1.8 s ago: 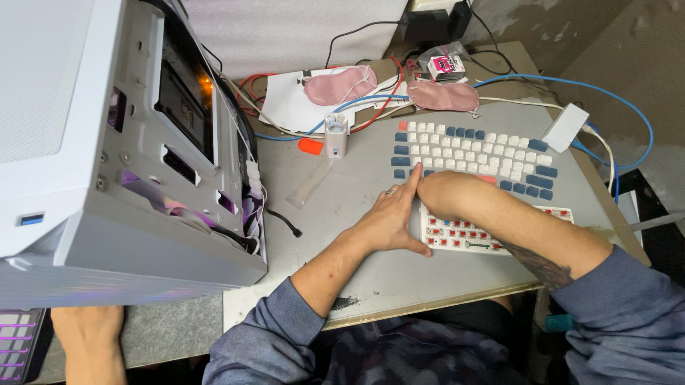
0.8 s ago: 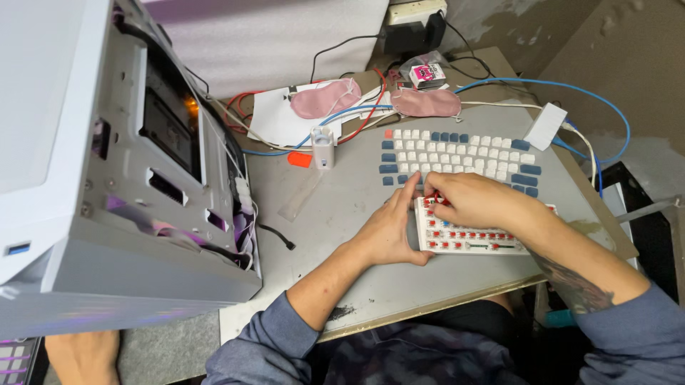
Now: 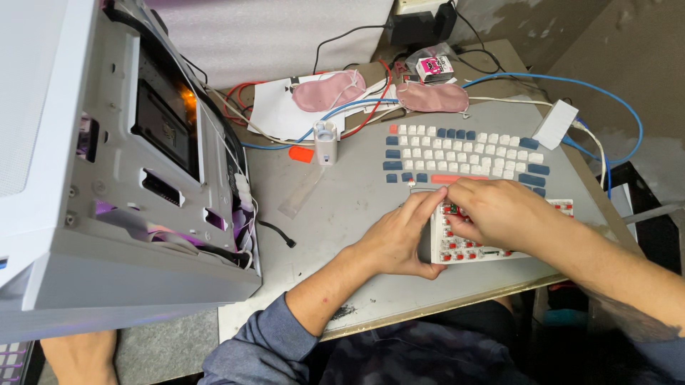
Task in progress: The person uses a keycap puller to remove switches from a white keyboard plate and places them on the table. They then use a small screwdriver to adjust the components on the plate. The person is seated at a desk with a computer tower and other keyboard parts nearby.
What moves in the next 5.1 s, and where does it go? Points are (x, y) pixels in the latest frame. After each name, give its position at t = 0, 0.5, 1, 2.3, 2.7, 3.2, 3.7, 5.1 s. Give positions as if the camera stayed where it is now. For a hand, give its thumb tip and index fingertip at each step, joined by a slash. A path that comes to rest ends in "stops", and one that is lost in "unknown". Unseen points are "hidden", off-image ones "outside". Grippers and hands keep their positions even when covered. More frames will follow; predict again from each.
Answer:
small red switch puller: (454, 209) (439, 206) (431, 204) (436, 202) (448, 191) (435, 199) (428, 204) (435, 180)
red and white key switch: hidden hidden hidden hidden (434, 194) (416, 200) (411, 204) (408, 194)
left hand: (440, 271)/(443, 186) (433, 262)/(427, 175) (428, 266)/(413, 177) (425, 268)/(419, 179) (425, 265)/(414, 175) (416, 215)/(410, 195) (407, 214)/(407, 200) (404, 200)/(404, 189)
right hand: (452, 220)/(452, 200) (439, 216)/(440, 196) (434, 217)/(431, 201) (434, 216)/(432, 202) (446, 204)/(446, 189) (426, 212)/(424, 196) (419, 214)/(417, 198) (420, 190)/(421, 192)

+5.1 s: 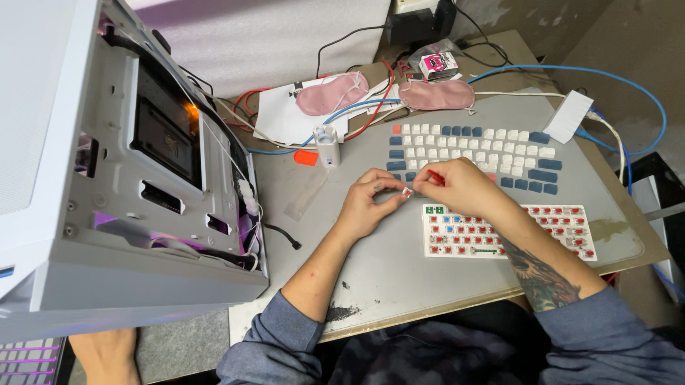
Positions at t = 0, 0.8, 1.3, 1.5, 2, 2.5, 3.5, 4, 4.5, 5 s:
small red switch puller: (435, 179) (418, 189) (423, 183) (422, 182) (416, 190) stops
right hand: (420, 189)/(422, 191) (411, 199)/(413, 195) (419, 188)/(417, 177) (419, 191)/(418, 181) (412, 198)/(410, 188) (410, 200)/(411, 187) (412, 193)/(411, 185) (409, 199)/(411, 186) stops

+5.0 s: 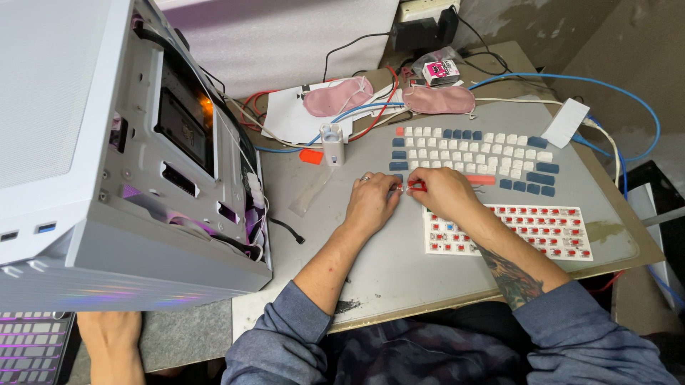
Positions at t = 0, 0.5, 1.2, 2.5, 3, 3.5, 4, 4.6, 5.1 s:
white keyboard plate with red switches: (506, 231) (506, 231) (506, 231) (506, 231) (506, 231) (506, 231) (507, 225) (488, 238) (475, 243)
small red switch puller: (416, 186) (450, 181) (461, 193) (418, 183) (418, 185) (446, 180) (496, 195) (495, 197) (509, 197)
left hand: (398, 193)/(399, 184) (406, 196)/(409, 183) (393, 190)/(391, 180) (394, 194)/(397, 186) (395, 191)/(397, 180) (397, 195)/(394, 178) (452, 263)/(455, 191) (431, 267)/(443, 202) (431, 204)/(426, 177)
right hand: (410, 193)/(413, 182) (437, 186)/(441, 178) (448, 198)/(453, 192) (412, 189)/(413, 183) (417, 191)/(415, 185) (437, 184)/(436, 174) (482, 197)/(486, 192) (485, 200)/(488, 193) (501, 206)/(506, 192)

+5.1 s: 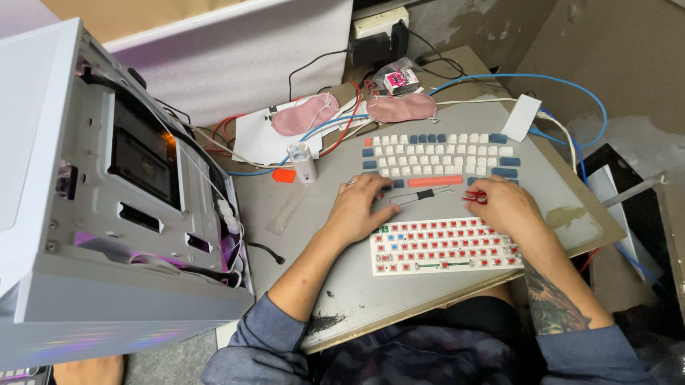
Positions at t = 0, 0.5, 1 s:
left hand: (396, 213)/(390, 186) (378, 191)/(379, 184) (369, 202)/(367, 193)
right hand: (468, 206)/(472, 192) (447, 198)/(443, 190) (431, 206)/(427, 198)

